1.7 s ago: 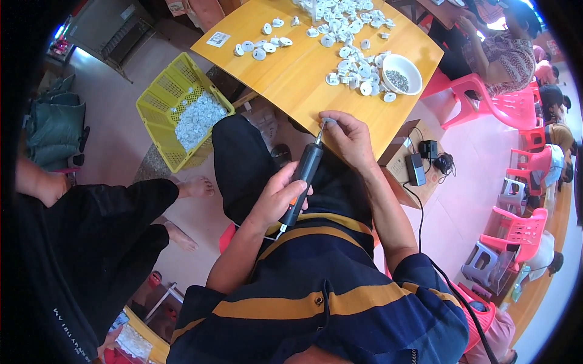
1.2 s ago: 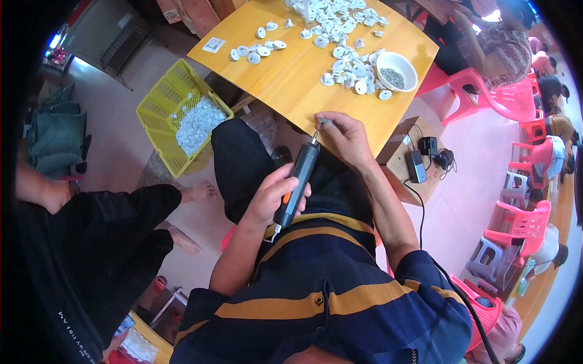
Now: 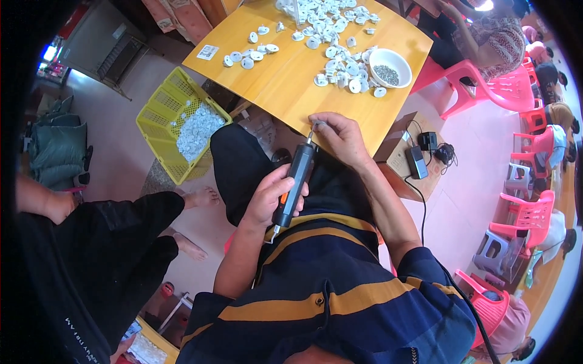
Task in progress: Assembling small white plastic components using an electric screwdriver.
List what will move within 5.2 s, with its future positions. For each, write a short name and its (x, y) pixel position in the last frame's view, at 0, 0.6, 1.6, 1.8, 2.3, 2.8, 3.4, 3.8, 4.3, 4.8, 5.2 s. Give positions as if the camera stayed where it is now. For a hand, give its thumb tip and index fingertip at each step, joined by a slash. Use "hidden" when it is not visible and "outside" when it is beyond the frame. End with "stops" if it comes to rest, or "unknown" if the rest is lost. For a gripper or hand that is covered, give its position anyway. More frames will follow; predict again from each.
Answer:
black electric screwdriver: (296, 179) (296, 179) (294, 176) (285, 172) (275, 169) (278, 167) (280, 168) (286, 173) (297, 178) stops
round white plastic component: (319, 124) (319, 123) (318, 118) (309, 108) (262, 58) stops
left hand: (291, 178)/(305, 170) (292, 178)/(304, 172) (288, 171)/(303, 168) (279, 168)/(295, 163) (272, 167)/(284, 157) (275, 169)/(286, 158) (277, 168)/(287, 161) (287, 176)/(296, 164) (301, 186)/(305, 167) (301, 185)/(304, 166) (303, 185)/(302, 163)
right hand: (318, 125)/(312, 119) (319, 125)/(313, 118) (317, 120)/(309, 113) (306, 108)/(303, 100) (327, 71)/(325, 60) (379, 67)/(381, 66) (380, 60)/(386, 62) (349, 76)/(346, 81) (317, 108)/(317, 108) stops

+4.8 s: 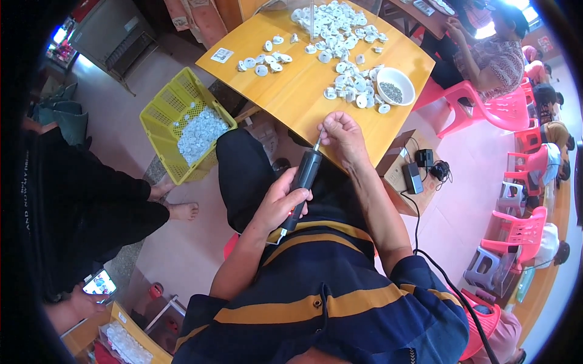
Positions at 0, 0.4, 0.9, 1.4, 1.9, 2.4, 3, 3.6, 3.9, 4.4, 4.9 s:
round white plastic component: (331, 93) (331, 93) (331, 93) (329, 93) (327, 98) (336, 115) (339, 121) (325, 128) stops
right hand: (326, 119)/(327, 120) (325, 119)/(325, 120) (325, 119)/(321, 119) (329, 98)/(331, 87) (324, 103)/(331, 97) (342, 111)/(334, 104) (335, 121)/(332, 113) (322, 132)/(319, 121) (321, 131)/(317, 122) stops

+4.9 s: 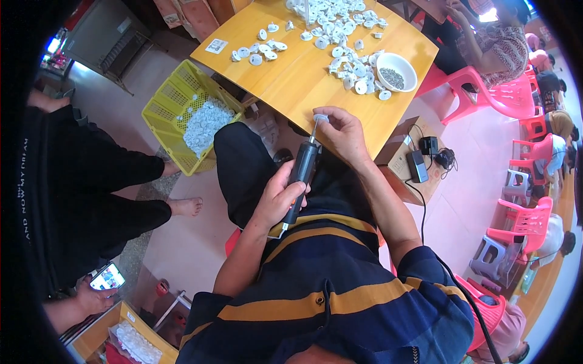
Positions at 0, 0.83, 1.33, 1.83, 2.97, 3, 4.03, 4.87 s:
black electric screwdriver: (300, 178) (297, 180) (297, 179) (297, 179) (300, 174) (299, 174) (288, 173) (290, 172)
round white plastic component: (321, 118) (320, 122) (319, 122) hidden (319, 117) (319, 116) (385, 37) (385, 37)

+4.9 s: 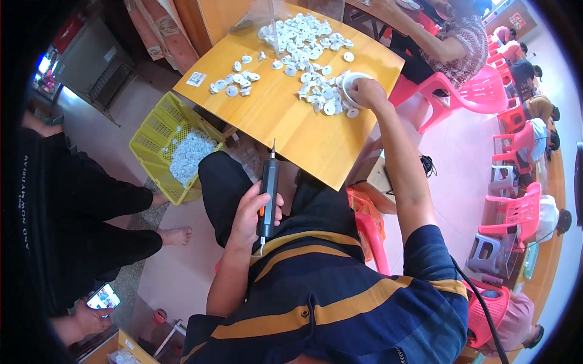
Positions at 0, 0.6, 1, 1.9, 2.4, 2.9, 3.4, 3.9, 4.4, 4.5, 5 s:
black electric screwdriver: (268, 193) (268, 194) (277, 198) (284, 199) (283, 200) (277, 197) (278, 198) (280, 201) stops
round white plastic component: (330, 108) (330, 108) (330, 108) (330, 108) (330, 108) (330, 108) (330, 108) (329, 123) (306, 141) (304, 141) (302, 144)
left hand: (267, 194)/(276, 187) (267, 194)/(276, 187) (279, 203)/(286, 187) (286, 206)/(290, 187) (290, 208)/(290, 189) (282, 204)/(283, 183) (282, 205)/(283, 184) (284, 209)/(285, 187) stops
right hand: (350, 92)/(354, 92) (353, 79)/(356, 81) (311, 119)/(311, 122) (301, 135)/(301, 134) (298, 139)/(298, 138) (310, 134)/(307, 124) (330, 114)/(332, 103) (326, 125)/(331, 122) (304, 144)/(302, 135) (302, 145)/(300, 138) (301, 147)/(299, 140)

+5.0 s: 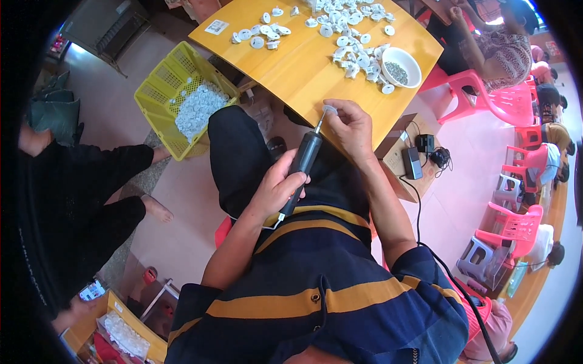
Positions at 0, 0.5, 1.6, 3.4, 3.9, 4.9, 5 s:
black electric screwdriver: (302, 167) (301, 167) (295, 170) (297, 169) (282, 158) stops
round white plastic component: (330, 109) (330, 110) (326, 114) (326, 113) (321, 99) (283, 39) (283, 39)
left hand: (302, 175)/(307, 153) (302, 175)/(307, 153) (293, 170)/(305, 162) (296, 169)/(307, 162) (278, 158)/(293, 147) unknown
right hand: (328, 113)/(327, 105) (327, 113)/(325, 104) (324, 118)/(320, 108) (325, 118)/(321, 107) (322, 101)/(321, 89) (397, 67)/(397, 63) (390, 69)/(392, 65)

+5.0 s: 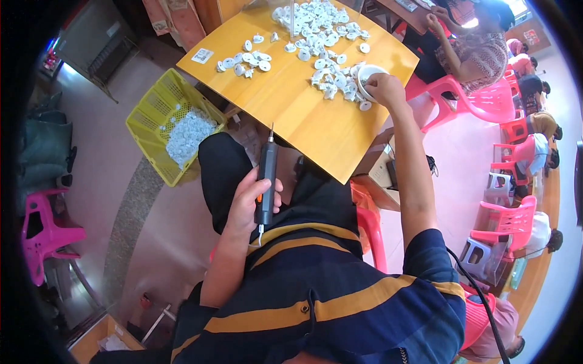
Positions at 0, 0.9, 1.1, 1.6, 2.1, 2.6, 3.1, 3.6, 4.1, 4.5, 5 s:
black electric screwdriver: (266, 179) (267, 180) (268, 179) (256, 172) (260, 175) (258, 175) (258, 176) (265, 176) (269, 177) (283, 185) (291, 189)
left hand: (266, 181)/(274, 168) (266, 179)/(275, 171) (267, 180)/(277, 171) (278, 181)/(261, 156) (280, 185)/(267, 161) (277, 188)/(262, 160) (276, 187)/(257, 159) (280, 189)/(268, 160) (283, 192)/(270, 162) (295, 202)/(287, 168) (293, 202)/(297, 176)
right hand: (368, 86)/(370, 82) (375, 72)/(377, 74) (373, 78)/(372, 80) (273, 164)/(270, 168) (278, 176)/(273, 181) (279, 182)/(273, 184) (282, 185)/(275, 181) (292, 158)/(291, 156) (293, 162)/(291, 158) (305, 145)/(302, 142) (316, 138)/(311, 131)

